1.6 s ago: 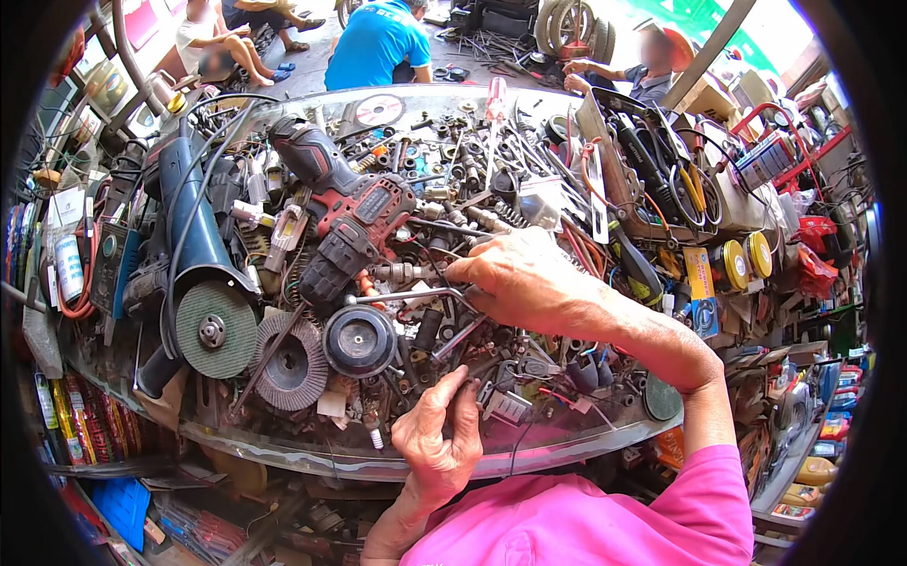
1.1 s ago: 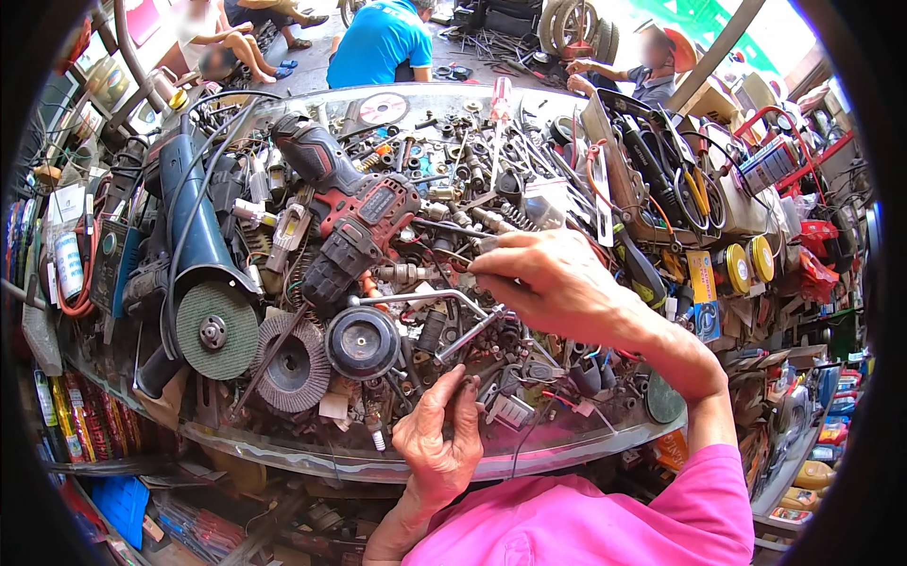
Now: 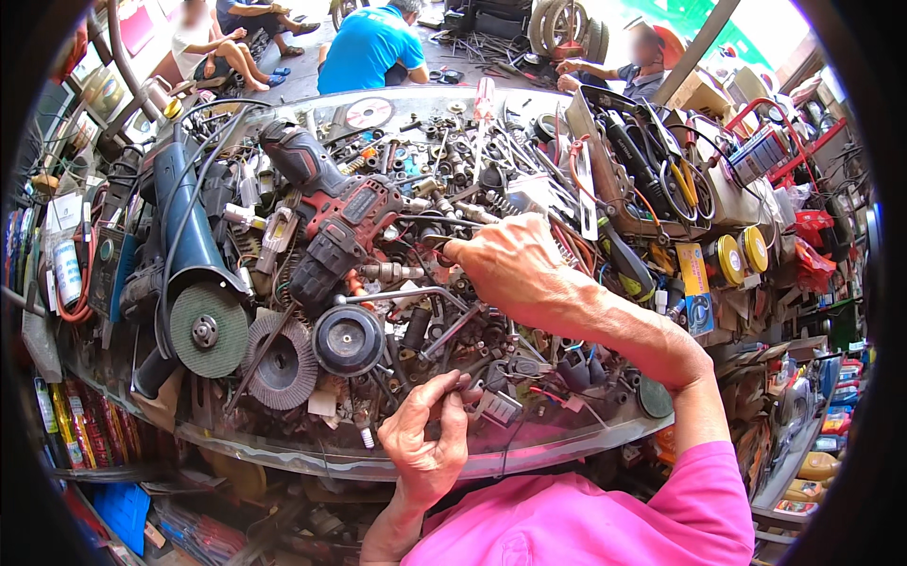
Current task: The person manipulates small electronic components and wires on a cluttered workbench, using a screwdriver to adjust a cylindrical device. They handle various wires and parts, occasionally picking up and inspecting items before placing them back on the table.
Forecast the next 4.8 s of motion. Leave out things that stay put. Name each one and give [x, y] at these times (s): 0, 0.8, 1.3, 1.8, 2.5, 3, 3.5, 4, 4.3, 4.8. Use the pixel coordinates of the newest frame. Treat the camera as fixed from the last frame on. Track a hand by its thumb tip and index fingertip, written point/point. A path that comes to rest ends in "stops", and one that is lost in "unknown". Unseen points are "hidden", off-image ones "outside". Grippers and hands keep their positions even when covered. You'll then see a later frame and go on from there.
dark round metal bushing: [462, 382] [465, 382] [462, 380] [465, 380] [452, 382] [432, 386] [423, 386] [423, 385] [426, 383] [430, 380]
left hand: [451, 394]/[454, 373] [453, 396]/[458, 377] [449, 395]/[456, 375] [451, 393]/[458, 373] [440, 394]/[444, 373] [421, 400]/[420, 376] [415, 401]/[409, 376] [414, 399]/[409, 375] unknown
right hand: [477, 268]/[457, 259] [457, 273]/[441, 263] [466, 297]/[451, 286] [474, 292]/[453, 276] [526, 305]/[472, 263] [529, 313]/[519, 300] [560, 373]/[535, 345] [496, 330]/[503, 323] [492, 323]/[500, 315] [514, 318]/[514, 342]

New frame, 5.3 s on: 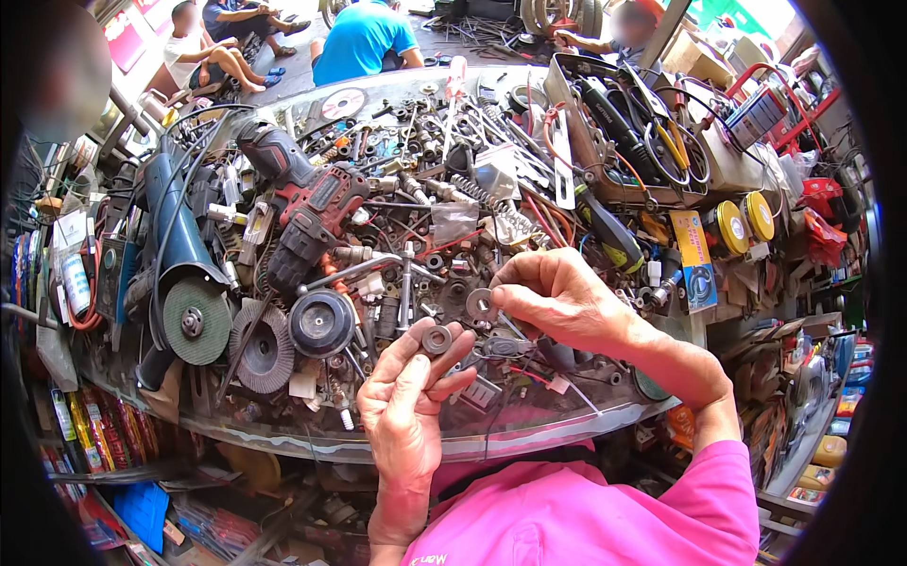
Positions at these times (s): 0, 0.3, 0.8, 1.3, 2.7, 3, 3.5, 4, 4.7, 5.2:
flat silver washer: [482, 303] [484, 314] [487, 342] [506, 331] hidden hidden hidden hidden hidden hidden
dark round metal bushing: [437, 340] [439, 349] [468, 352] [480, 347] [368, 454] hidden hidden hidden hidden hidden
small rectangular electronic module: [480, 392] [480, 392] hidden hidden [475, 373] [483, 364] stops
left hand: [418, 357]/[425, 320] [428, 355]/[426, 331] [454, 355]/[457, 333] [443, 357]/[466, 328] [338, 445]/[355, 437] [492, 395]/[489, 374] [465, 354]/[448, 335] [449, 358]/[404, 354] [454, 545]/[442, 540] outside
right hand: [490, 298]/[489, 308] [499, 307]/[502, 306] [499, 333]/[496, 338] [518, 322]/[513, 329] [513, 387]/[514, 363] [535, 349]/[509, 326] [548, 287]/[534, 277] [606, 402]/[603, 388] [591, 387]/[586, 378] [612, 368]/[604, 364]

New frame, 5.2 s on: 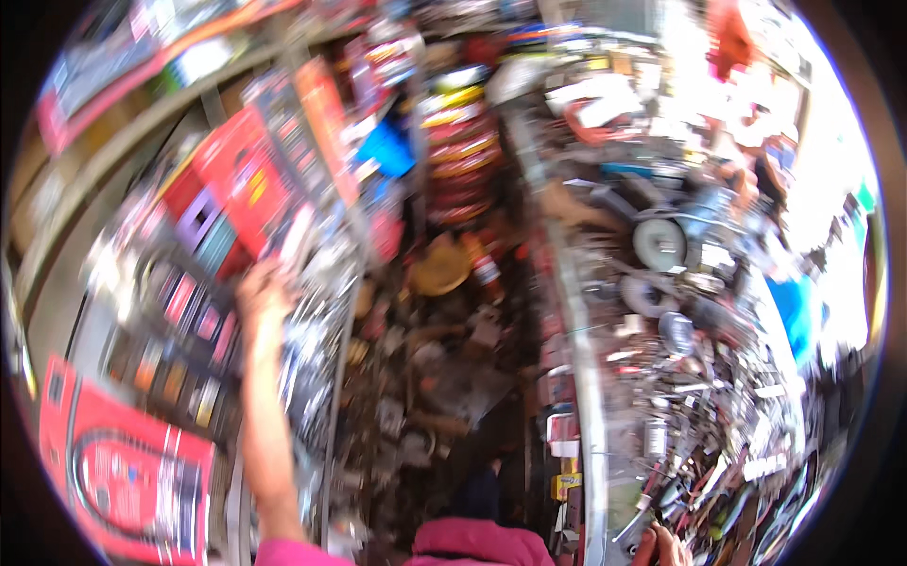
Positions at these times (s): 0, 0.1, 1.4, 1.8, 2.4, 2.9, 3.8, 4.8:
left hand: [276, 274]/[282, 268] [249, 265]/[254, 261] unknown
right hand: [646, 531]/[650, 523] [641, 530]/[646, 521] [649, 528]/[664, 521] [650, 529]/[665, 522] [660, 527]/[672, 521] [678, 523]/[686, 518] [652, 529]/[666, 522] [653, 522]/[666, 517]

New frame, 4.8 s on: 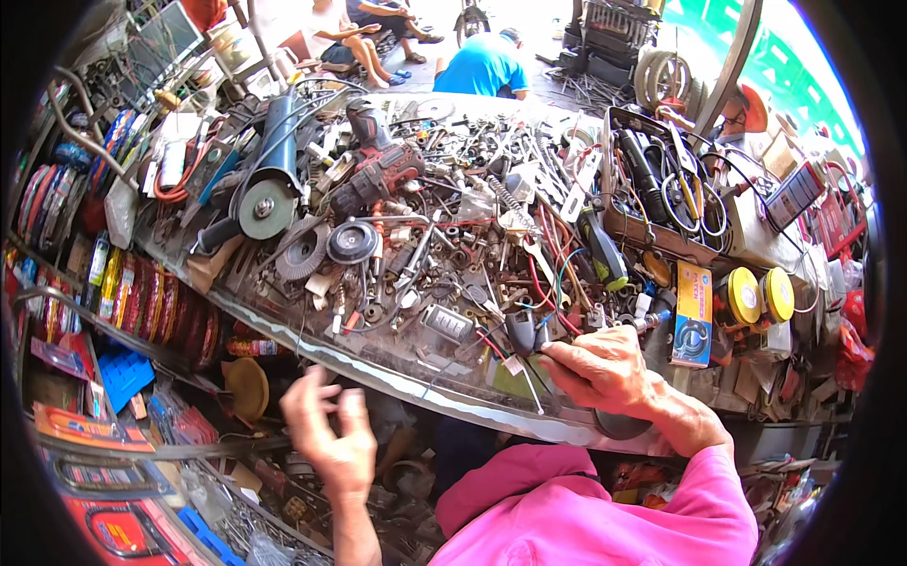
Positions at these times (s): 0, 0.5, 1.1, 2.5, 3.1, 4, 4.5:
small bolt with metal sleeve: hidden hidden hidden [466, 326] [464, 318] [462, 305] [459, 313]
left hand: [350, 400]/[308, 376] [463, 296]/[443, 272] [447, 254]/[440, 245] [456, 335]/[464, 318] [452, 330]/[462, 315] [450, 320]/[450, 292] [449, 316]/[458, 302]
right hand: [548, 363]/[550, 352] [555, 334]/[561, 313] [496, 279]/[510, 266] [458, 330]/[479, 320] [456, 332]/[469, 320] [470, 314]/[482, 294] [465, 326]/[463, 291]

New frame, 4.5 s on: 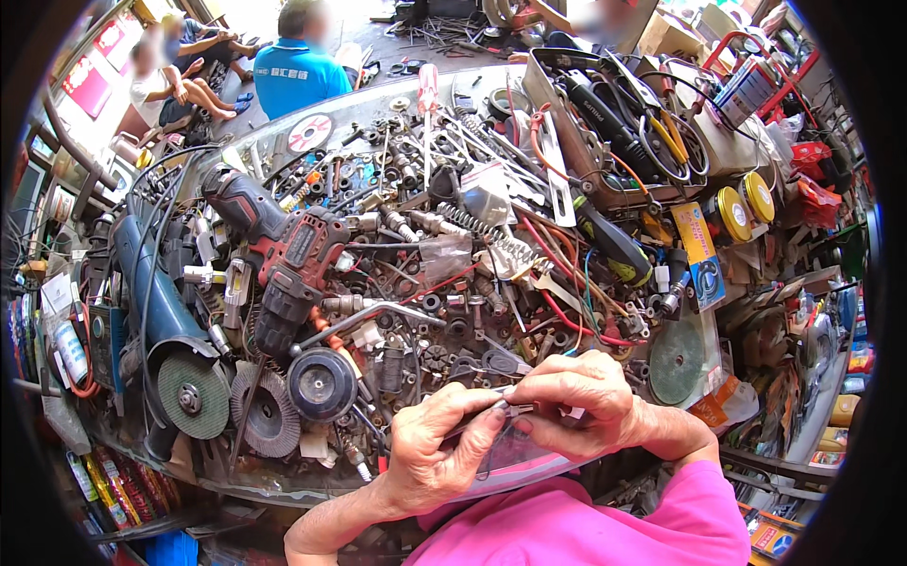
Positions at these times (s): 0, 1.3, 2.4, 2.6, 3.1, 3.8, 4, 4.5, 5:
small bolt with metal sleeve: [513, 408] [518, 423] [503, 404] [453, 381] [498, 401] [514, 408] [515, 405] [511, 406] [503, 402]
left hand: [501, 414]/[501, 393] [508, 438]/[507, 415] [494, 415]/[486, 398] [465, 405]/[454, 393] [486, 410]/[476, 397] [505, 426]/[489, 406] [506, 420]/[495, 401] [504, 427]/[497, 399] [504, 418]/[491, 402]
right hand: [524, 415]/[513, 390] [518, 435]/[521, 410] [572, 464]/[495, 398] [580, 455]/[503, 400] [570, 426]/[506, 385] [520, 430]/[528, 403] [518, 422]/[522, 397] [520, 419]/[523, 397] [518, 413]/[522, 390]

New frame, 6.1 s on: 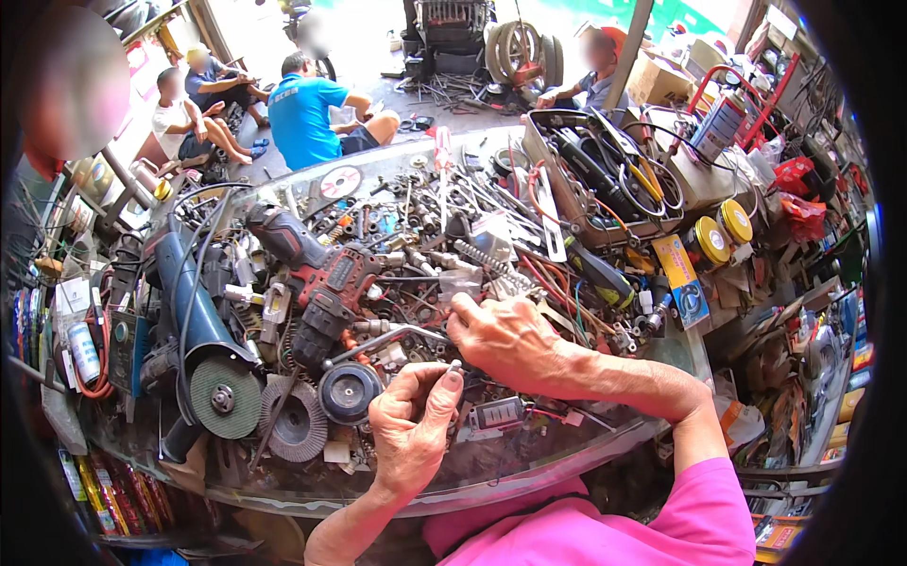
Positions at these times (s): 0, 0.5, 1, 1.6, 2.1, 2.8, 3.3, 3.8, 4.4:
small bolt with metal sleeve: [455, 368] [456, 368] [485, 379] [485, 409] hidden hidden [495, 407] [506, 404] [507, 399]
left hand: [458, 375]/[457, 375] [457, 376]/[457, 374] [480, 395]/[479, 390] [480, 413]/[491, 409] [496, 416]/[509, 408] [514, 422]/[518, 403] [491, 412]/[496, 399] [500, 412]/[503, 401] [501, 410]/[501, 389]
right hand: [476, 339]/[470, 322] [479, 341]/[477, 326] [499, 375]/[492, 345] [498, 418]/[488, 393] [493, 420]/[513, 396] [491, 417]/[524, 410] [511, 419]/[484, 393] [522, 411]/[503, 389] [517, 410]/[509, 380]

